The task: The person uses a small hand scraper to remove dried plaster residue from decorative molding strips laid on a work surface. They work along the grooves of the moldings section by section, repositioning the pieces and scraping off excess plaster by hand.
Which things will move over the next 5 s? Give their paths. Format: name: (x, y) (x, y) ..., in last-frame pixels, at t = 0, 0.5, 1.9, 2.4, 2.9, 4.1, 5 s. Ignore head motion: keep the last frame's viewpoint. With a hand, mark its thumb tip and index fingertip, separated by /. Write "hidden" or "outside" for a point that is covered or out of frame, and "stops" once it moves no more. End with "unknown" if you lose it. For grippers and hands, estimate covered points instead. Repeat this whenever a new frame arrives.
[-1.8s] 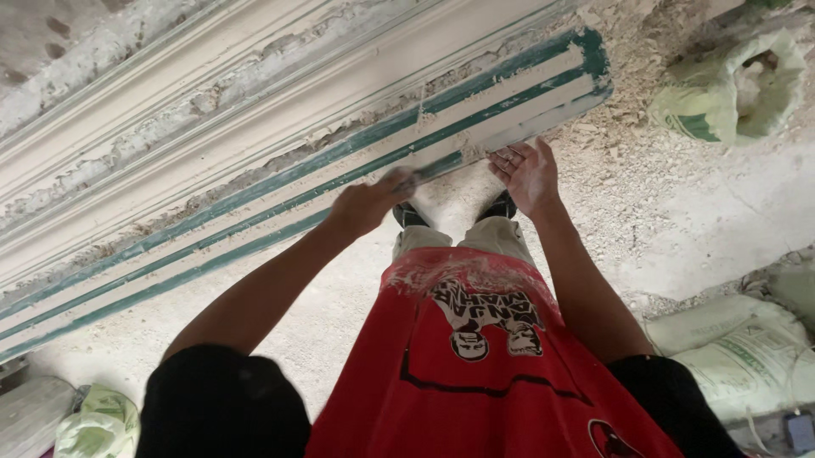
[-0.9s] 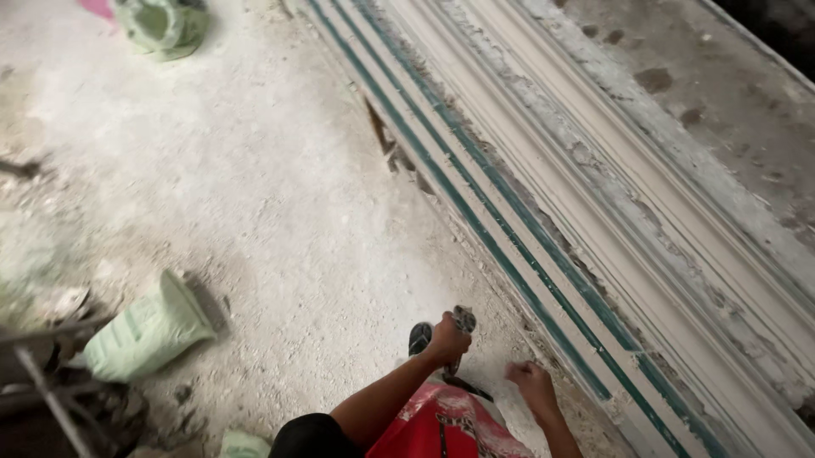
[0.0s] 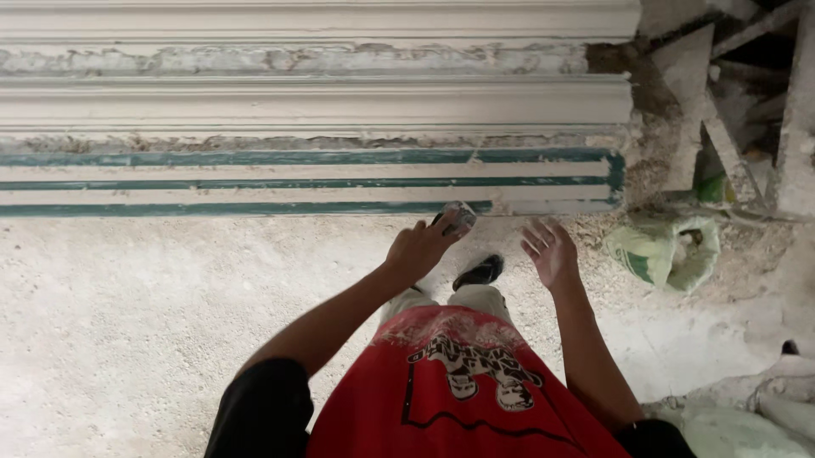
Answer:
small metal hand scraper with purple handle: (452, 221) (463, 215) (517, 214) (534, 214) (511, 208) (574, 211) (558, 235)
left hand: (439, 243)/(470, 227) (435, 231)/(472, 233) (513, 231)/(522, 215) (519, 229)/(534, 211) (493, 217)/(506, 227) (549, 218)/(573, 219) (570, 242)/(568, 233)
right hand: (553, 218)/(543, 211) (567, 213)/(550, 209) (585, 216)/(550, 214) (622, 222)/(586, 212) (625, 215)/(587, 204) (634, 215)/(594, 201) (636, 217)/(602, 213)

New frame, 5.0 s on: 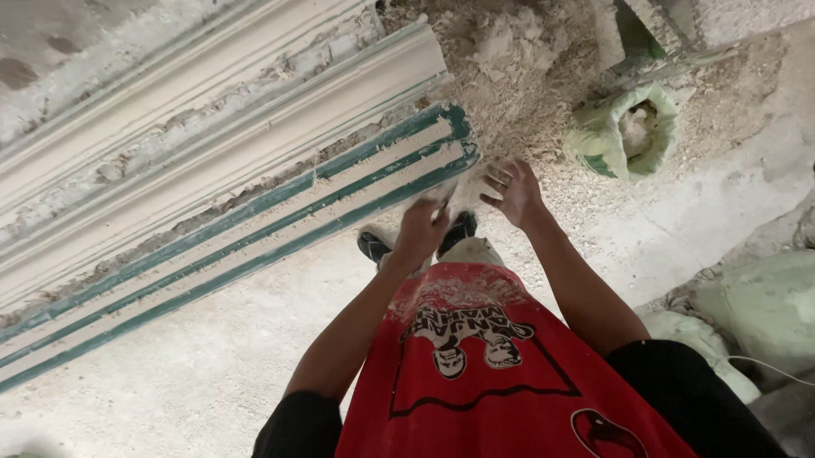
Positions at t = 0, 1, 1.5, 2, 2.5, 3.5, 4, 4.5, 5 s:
small metal hand scraper with purple handle: (439, 204) (372, 263) (284, 320) (211, 438) outside outside outside outside outside
left hand: (453, 206)/(450, 197) (379, 274)/(382, 270) (305, 322)/(295, 317) (222, 435)/(229, 428) outside outside outside outside outside
right hand: (515, 147)/(491, 152) (511, 111)/(519, 109) (347, 188)/(352, 182) (164, 351)/(164, 344) (78, 403)/(82, 392) outside outside outside outside

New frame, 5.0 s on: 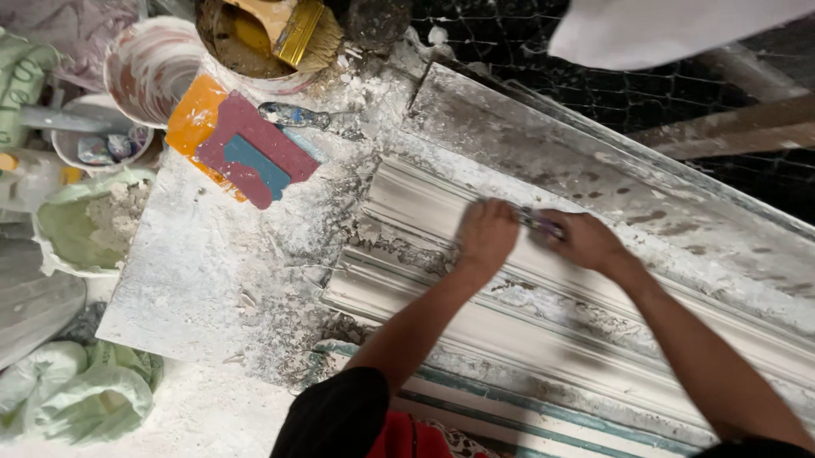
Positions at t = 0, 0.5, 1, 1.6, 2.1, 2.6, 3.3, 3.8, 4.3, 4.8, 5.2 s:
small metal hand scraper with purple handle: (528, 220) (414, 156) (464, 193) (634, 263) (795, 332) outside outside outside outside outside (604, 457)
left hand: (506, 221)/(504, 213) (400, 175)/(379, 149) (446, 194)/(455, 190) (633, 264)/(626, 261) (792, 327)/(783, 322) outside outside outside outside outside outside/(596, 457)
right hand: (539, 238)/(535, 213) (429, 188)/(430, 164) (600, 325)/(627, 313) (575, 324)/(597, 312) (759, 424)/(775, 413) outside outside outside outside (740, 450)/(725, 436) (682, 402)/(673, 384)

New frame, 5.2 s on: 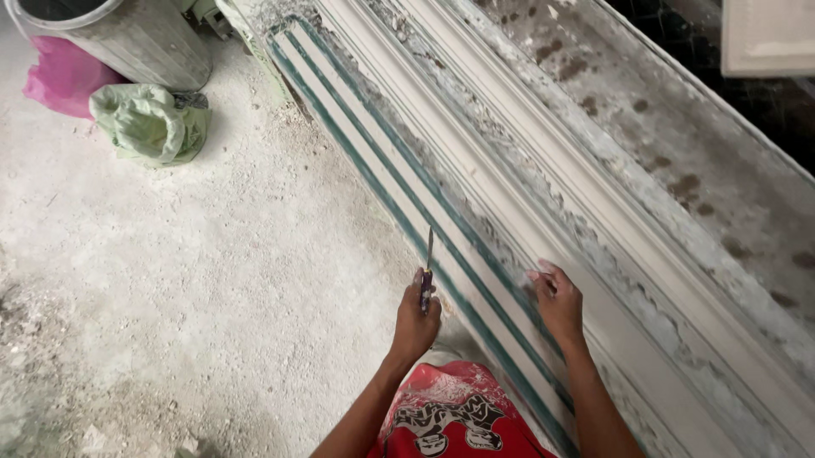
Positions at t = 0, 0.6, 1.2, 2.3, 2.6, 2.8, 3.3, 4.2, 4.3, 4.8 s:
small metal hand scraper with purple handle: (428, 268) (474, 124) (419, 63) (379, 58) (415, 84) (429, 89) (512, 181) (584, 244) (535, 190) (679, 378)
left hand: (433, 300)/(422, 270) (487, 143)/(467, 124) (435, 73)/(423, 68) (372, 54)/(375, 78) (396, 80)/(405, 80) (410, 86)/(411, 94) (494, 181)/(497, 186) (567, 245)/(560, 241) (516, 192)/(513, 184) (660, 375)/(648, 371)
right hand: (535, 271)/(539, 263) (527, 165)/(554, 154) (535, 188)/(560, 176) (488, 191)/(515, 178) (455, 201)/(500, 215) (448, 196)/(492, 215) (448, 185)/(489, 203) (548, 316)/(583, 332) (553, 320)/(589, 335) (548, 368)/(574, 361)

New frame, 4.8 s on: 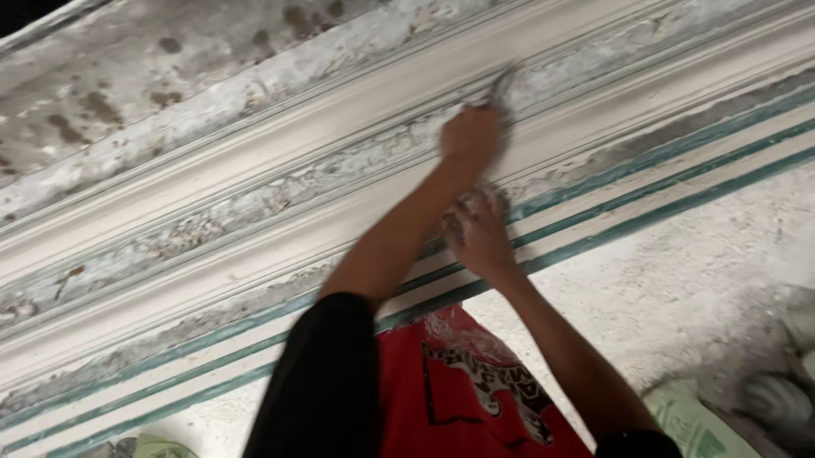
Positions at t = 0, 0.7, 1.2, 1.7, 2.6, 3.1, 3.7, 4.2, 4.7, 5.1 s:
small metal hand scraper with purple handle: (494, 97) (419, 131) (587, 50) (676, 10) outside outside outside outside outside outside
left hand: (486, 117)/(481, 122) (411, 152)/(410, 144) (592, 71)/(588, 62) (664, 41)/(658, 36) outside outside outside outside outside outside
right hand: (452, 230)/(451, 199) (677, 103)/(695, 72) (716, 70)/(762, 10) (749, 67)/(790, 13) outside outside outside outside outside outside

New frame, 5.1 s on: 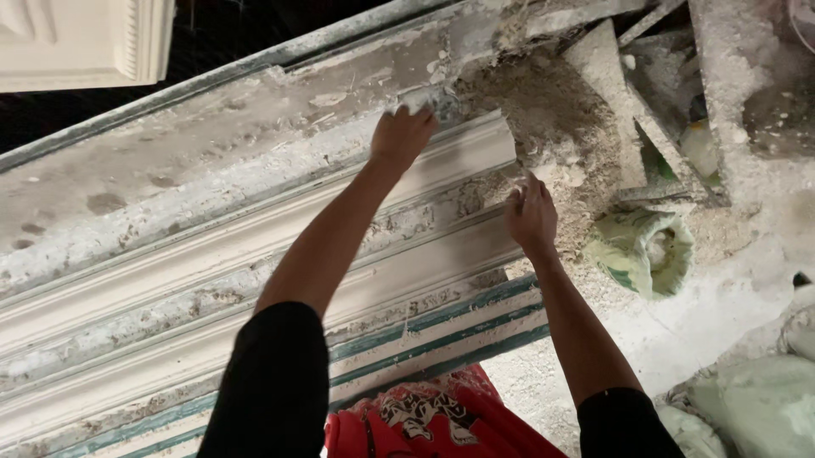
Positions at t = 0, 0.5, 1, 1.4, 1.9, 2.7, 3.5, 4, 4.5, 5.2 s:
small metal hand scraper with purple handle: (430, 107) (292, 266) outside outside outside outside outside outside outside outside
left hand: (414, 131)/(433, 105) (304, 286)/(292, 278) outside outside outside outside outside outside outside outside
right hand: (512, 186)/(528, 161) (501, 166)/(519, 147) (240, 382)/(241, 376) outside outside outside outside outside outside outside

